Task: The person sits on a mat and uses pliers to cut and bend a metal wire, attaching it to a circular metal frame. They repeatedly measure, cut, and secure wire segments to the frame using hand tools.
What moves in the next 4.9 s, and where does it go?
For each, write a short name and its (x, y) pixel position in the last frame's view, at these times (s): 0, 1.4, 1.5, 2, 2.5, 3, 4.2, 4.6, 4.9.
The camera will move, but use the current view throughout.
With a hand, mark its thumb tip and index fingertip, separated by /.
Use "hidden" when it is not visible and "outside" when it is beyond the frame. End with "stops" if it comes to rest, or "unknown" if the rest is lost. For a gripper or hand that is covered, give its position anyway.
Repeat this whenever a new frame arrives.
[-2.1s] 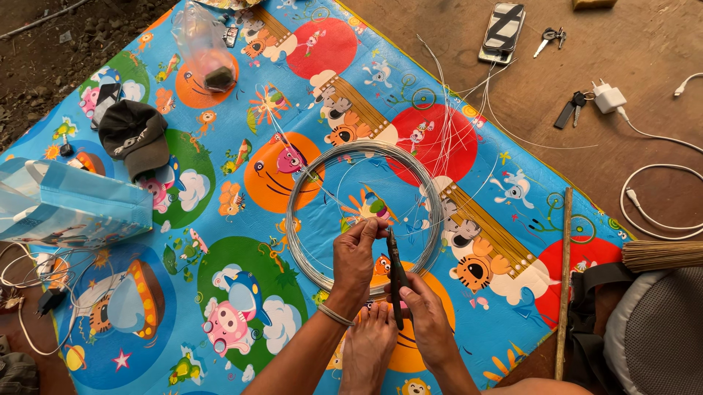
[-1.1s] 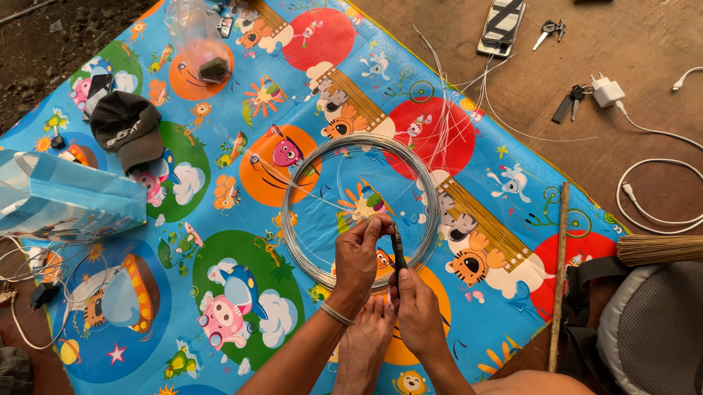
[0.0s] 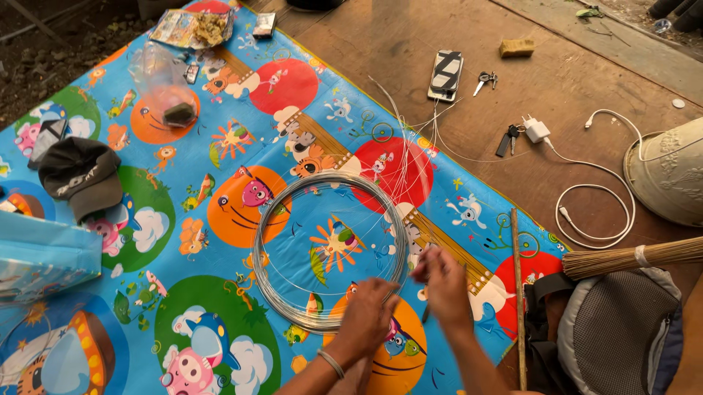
coil of silver wire: (331, 250) (247, 287) (249, 284) (252, 284) (308, 247) (307, 239) (307, 242) (312, 252) (313, 257)
single cut wire piece: (401, 258) (382, 196) (382, 196) hidden hidden hidden hidden hidden hidden
bunch of cut wire pieces: (412, 148) (412, 148) (412, 148) (421, 152) (444, 141) stops
left hand: (393, 302)/(391, 288) (195, 333)/(164, 341) (196, 334)/(167, 341) (201, 334)/(176, 335) (266, 295)/(246, 290) (259, 286)/(243, 283) (332, 310)/(327, 307) (343, 326)/(335, 320) (348, 327)/(339, 321)
right hand: (431, 251)/(418, 259) (375, 238)/(371, 240) (378, 224)/(374, 227) (409, 175)/(406, 181) (460, 216)/(475, 199) (374, 254)/(393, 235) (400, 236)/(387, 245) (376, 224)/(376, 233) (384, 237)/(379, 239)

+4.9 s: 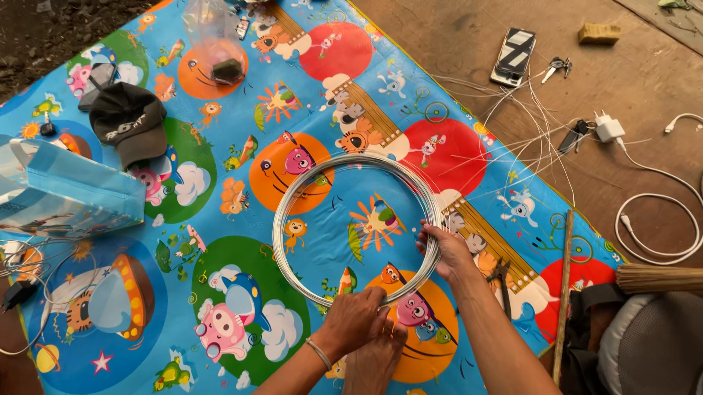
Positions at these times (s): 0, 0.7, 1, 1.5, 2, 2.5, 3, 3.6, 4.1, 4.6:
coil of silver wire: (357, 232) (356, 227) (356, 229) (352, 232) (353, 230) (349, 232) (346, 234) (346, 234) (346, 234) (337, 189)
left hand: (386, 308)/(377, 300) (418, 257)/(411, 253) (416, 248)/(418, 251) (410, 242)/(408, 244) (410, 235)/(410, 238) (412, 249)/(414, 249) (422, 290)/(412, 294) (349, 303)/(339, 278) (346, 277)/(340, 275) (328, 255)/(326, 248)
right hand: (428, 220)/(423, 222) (427, 226)/(422, 229) (425, 229)/(420, 232) (421, 235)/(416, 240) (423, 237)/(457, 228) (417, 244)/(419, 248) (504, 239)/(495, 232) (520, 240)/(516, 230) (504, 235)/(499, 228) (491, 235)/(488, 228)

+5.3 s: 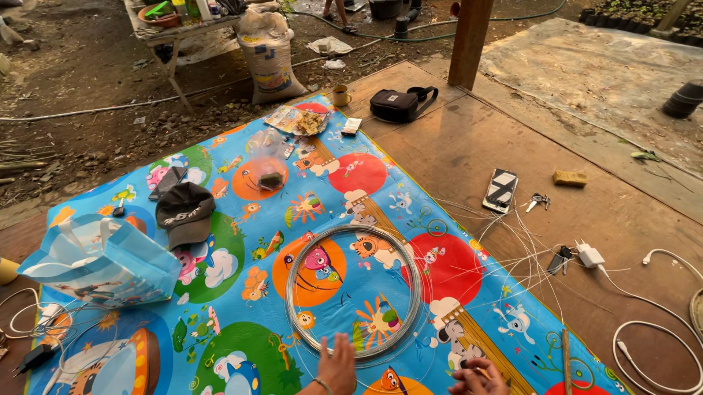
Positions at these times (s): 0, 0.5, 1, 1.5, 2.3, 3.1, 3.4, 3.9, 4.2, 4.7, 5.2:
thin wooden stick: (567, 363) (567, 363) outside (574, 360) outside (405, 363) outside outside outside outside outside
left hand: (353, 366)/(352, 338) outside (420, 377)/(427, 366) (415, 332)/(423, 314) (402, 278)/(421, 257) (418, 341)/(438, 325) (450, 371)/(455, 338) (446, 344)/(452, 322) (442, 349)/(434, 309) (405, 333)/(413, 314) (446, 345)/(463, 329)
right hand: (466, 366)/(467, 361) (470, 381)/(463, 383) outside (536, 378)/(543, 366) (419, 304)/(417, 292) (458, 329)/(452, 322) (465, 342)/(459, 334) (419, 368)/(423, 342) (420, 372)/(417, 352) (444, 363)/(428, 363) (470, 371)/(470, 367)

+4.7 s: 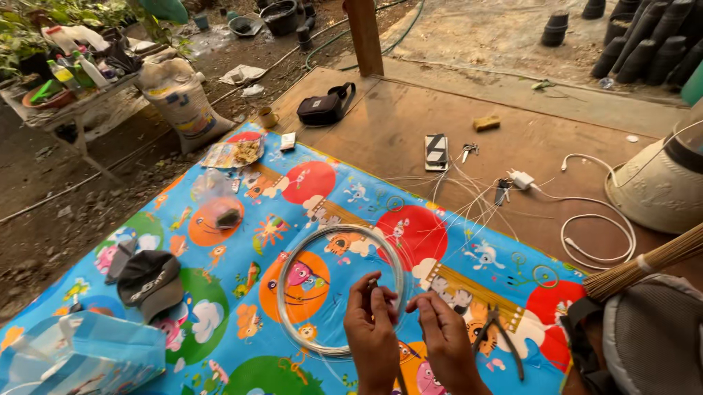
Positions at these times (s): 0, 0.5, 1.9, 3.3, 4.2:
thin wooden stick: (393, 357) (426, 361) (410, 383) (341, 326) (345, 330)
left hand: (380, 290)/(382, 273) (415, 285)/(424, 268) (410, 282)/(421, 273) (253, 262)/(260, 259) (249, 258)/(257, 255)
right hand: (421, 302)/(409, 309) (440, 297)/(439, 295) (422, 314)/(427, 310) outside outside

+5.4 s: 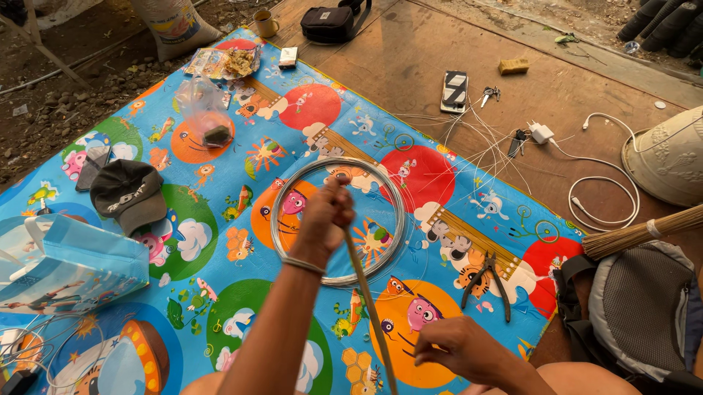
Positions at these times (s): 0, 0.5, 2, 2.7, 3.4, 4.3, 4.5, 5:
black pliers: (487, 278) (487, 278) (487, 278) (440, 267) (433, 275) stops
thin wooden stick: (365, 287) (392, 335) hidden (318, 297) (321, 296) (310, 300) (308, 302) (312, 304)
left hand: (331, 180)/(345, 184) (406, 255)/(409, 269) (423, 255)/(422, 267) (405, 240)/(406, 241) (407, 249)/(408, 248) (407, 256)/(406, 254) stops
right hand: (422, 360)/(428, 353) (427, 285)/(431, 280) (465, 240)/(474, 233) (443, 291)/(440, 273) (435, 299)/(429, 273) (427, 278)/(427, 281) (428, 277)/(429, 287) (428, 273)/(433, 291)

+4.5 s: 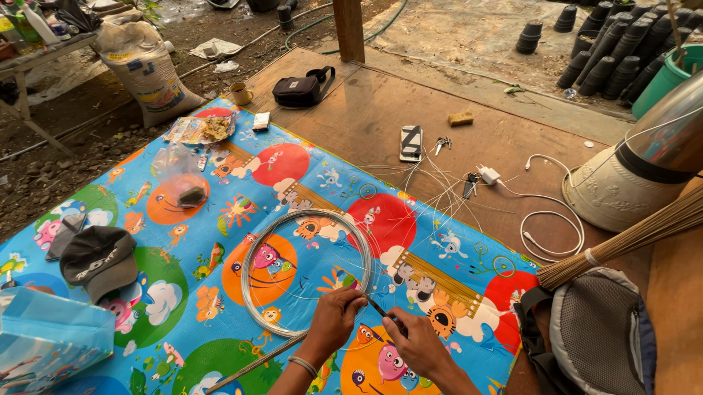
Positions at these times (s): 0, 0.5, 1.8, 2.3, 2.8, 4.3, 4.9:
black pliers: (387, 317) (387, 317) (364, 347) (418, 324) (522, 278) (444, 314) (455, 326)
thin wooden stick: (269, 355) (273, 357) (298, 328) (280, 339) (234, 339) (366, 362) (338, 371)
left hand: (363, 300)/(364, 299) (366, 299)/(366, 300) (200, 286)/(210, 277) (181, 312)/(196, 300) (181, 309)/(198, 299) (390, 318)/(395, 327) (387, 329)/(375, 316)
right hand: (385, 320)/(389, 329) (386, 315)/(393, 333) (358, 376)/(362, 363) (410, 343)/(411, 338) (507, 278)/(507, 274) (427, 323)/(456, 305) (381, 330)/(388, 284)

